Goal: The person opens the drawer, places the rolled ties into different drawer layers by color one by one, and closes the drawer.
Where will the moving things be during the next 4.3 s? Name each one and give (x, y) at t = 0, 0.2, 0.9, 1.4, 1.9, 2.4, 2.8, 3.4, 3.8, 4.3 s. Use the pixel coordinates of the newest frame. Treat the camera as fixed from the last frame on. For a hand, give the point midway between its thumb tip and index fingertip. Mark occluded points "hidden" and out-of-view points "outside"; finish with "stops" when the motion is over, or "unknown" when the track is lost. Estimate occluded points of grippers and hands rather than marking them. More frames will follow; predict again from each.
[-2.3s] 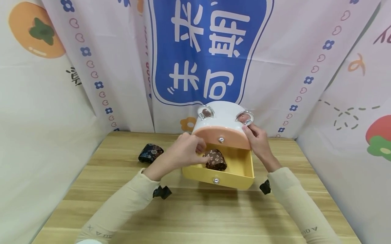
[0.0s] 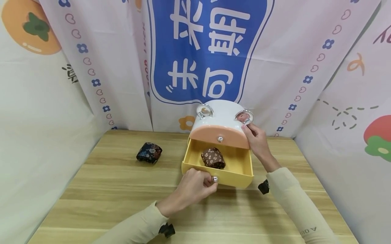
brown floral rolled tie: (213, 158) (213, 158) (214, 149) hidden hidden hidden hidden hidden hidden hidden
yellow drawer: (218, 167) (217, 166) (218, 160) (218, 155) (219, 152) stops
left hand: (210, 185) (210, 183) (210, 173) (211, 165) (211, 160) (211, 159) (209, 166) stops

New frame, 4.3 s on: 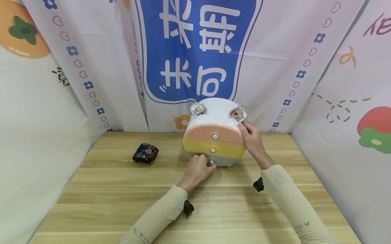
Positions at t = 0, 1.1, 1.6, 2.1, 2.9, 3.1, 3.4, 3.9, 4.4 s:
pale green drawer: (216, 161) (215, 161) (215, 161) (213, 163) (212, 166) (212, 167) (212, 168) (211, 170) (211, 172)
left hand: (205, 166) (205, 166) (205, 167) (203, 171) (203, 178) (203, 181) (203, 184) (202, 189) (202, 193)

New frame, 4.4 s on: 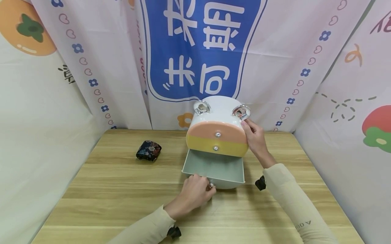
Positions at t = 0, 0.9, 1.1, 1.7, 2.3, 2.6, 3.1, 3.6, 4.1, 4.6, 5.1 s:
navy floral rolled tie: (149, 150) (149, 150) (149, 150) (149, 150) (149, 150) (151, 150) (151, 149) (151, 148) (152, 148) (157, 148) (160, 149)
left hand: (204, 190) (204, 195) (198, 195) (158, 180) (144, 165) (143, 158) (144, 154) (144, 153) (145, 153) (150, 153) (154, 154)

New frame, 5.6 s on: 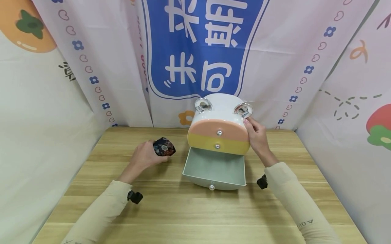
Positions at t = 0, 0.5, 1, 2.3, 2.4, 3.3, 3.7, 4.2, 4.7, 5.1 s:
navy floral rolled tie: (164, 147) (165, 148) (169, 146) (188, 149) (190, 149) (200, 158) (204, 161) (208, 162) (211, 164) (213, 165)
left hand: (157, 151) (159, 150) (163, 150) (182, 153) (184, 154) (196, 161) (200, 162) (202, 164) (205, 166) (206, 167)

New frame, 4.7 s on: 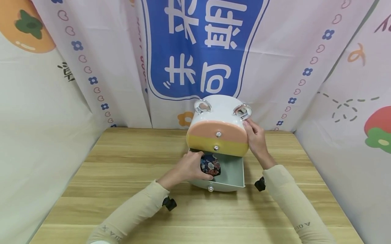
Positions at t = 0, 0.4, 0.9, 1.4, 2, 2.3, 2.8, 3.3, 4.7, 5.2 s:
left hand: (204, 167) (205, 168) (207, 169) (209, 170) (209, 168) (209, 167) (200, 167) (192, 179) (199, 197) (202, 195)

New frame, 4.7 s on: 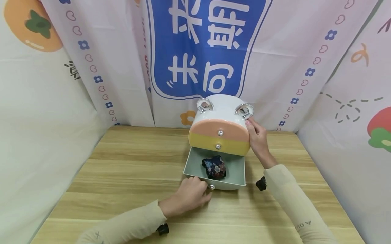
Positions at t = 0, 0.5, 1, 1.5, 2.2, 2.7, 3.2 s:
navy floral rolled tie: (214, 167) (214, 167) (214, 167) (216, 161) (218, 156) hidden hidden
pale green drawer: (215, 175) (215, 175) (215, 175) (217, 170) (217, 162) (217, 158) (219, 157)
left hand: (200, 195) (204, 193) (206, 192) (207, 184) (206, 173) (207, 167) (207, 163)

